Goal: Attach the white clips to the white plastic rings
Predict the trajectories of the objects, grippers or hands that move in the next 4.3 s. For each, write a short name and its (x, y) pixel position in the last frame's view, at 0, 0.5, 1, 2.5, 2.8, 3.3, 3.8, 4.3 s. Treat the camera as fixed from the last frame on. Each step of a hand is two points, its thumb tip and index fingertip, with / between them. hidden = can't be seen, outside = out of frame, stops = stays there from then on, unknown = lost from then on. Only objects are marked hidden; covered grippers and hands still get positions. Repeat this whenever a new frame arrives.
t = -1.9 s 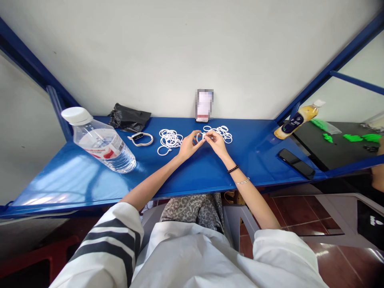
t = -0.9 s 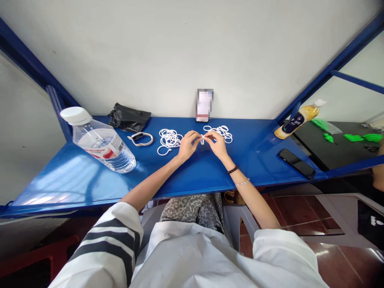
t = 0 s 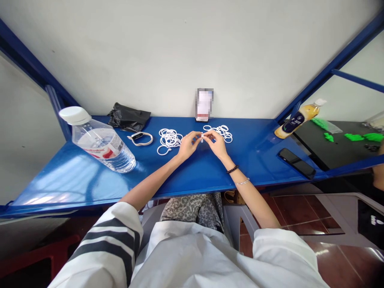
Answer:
right hand: (203, 136)/(203, 137) (200, 139)/(199, 130) (202, 140)/(202, 130) (202, 139)/(203, 130) (201, 141)/(202, 132) (198, 144)/(199, 136) (198, 143)/(199, 135) (202, 138)/(202, 129)

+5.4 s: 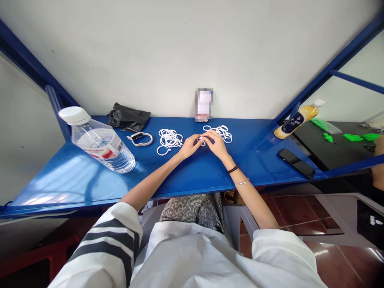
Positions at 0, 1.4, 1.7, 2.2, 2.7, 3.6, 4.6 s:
left hand: (204, 139)/(204, 139) (201, 141)/(201, 132) (204, 142)/(202, 135) (205, 142)/(201, 138) (204, 144)/(201, 139) (203, 145)/(200, 139) (203, 147)/(199, 136)

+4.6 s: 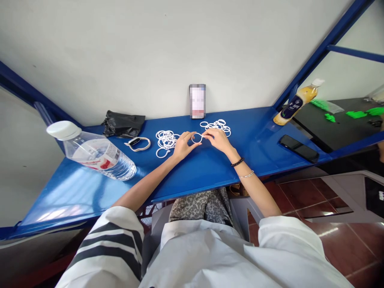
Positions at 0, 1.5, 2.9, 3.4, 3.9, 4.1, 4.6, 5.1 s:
left hand: (202, 144)/(197, 134) (201, 142)/(198, 133) (201, 142)/(197, 134) (201, 142)/(197, 134) (198, 139)/(198, 133) (194, 136)/(196, 140) (194, 135)/(196, 135) (200, 141)/(195, 132)

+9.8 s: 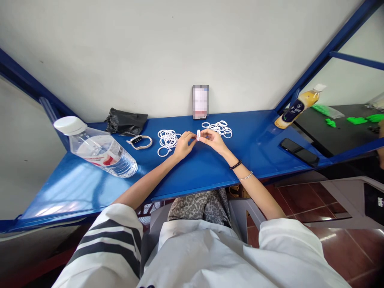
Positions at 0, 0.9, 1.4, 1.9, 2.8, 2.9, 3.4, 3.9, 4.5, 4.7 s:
white plastic ring: (199, 135) (217, 130) hidden hidden hidden hidden hidden hidden hidden hidden
left hand: (197, 138)/(197, 139) (185, 137)/(186, 131) (182, 137)/(185, 131) (192, 142)/(201, 133) (200, 145)/(210, 138) (201, 143)/(206, 133) (200, 141)/(198, 130) (198, 140)/(197, 130) (198, 141)/(197, 132) (199, 142)/(197, 134)
right hand: (199, 139)/(199, 136) (215, 130)/(213, 126) (213, 131)/(210, 128) (200, 136)/(198, 134) (196, 142)/(194, 140) (199, 139)/(196, 136) (203, 133)/(200, 131) (201, 134)/(199, 133) (202, 135)/(200, 135) (202, 136)/(200, 137)

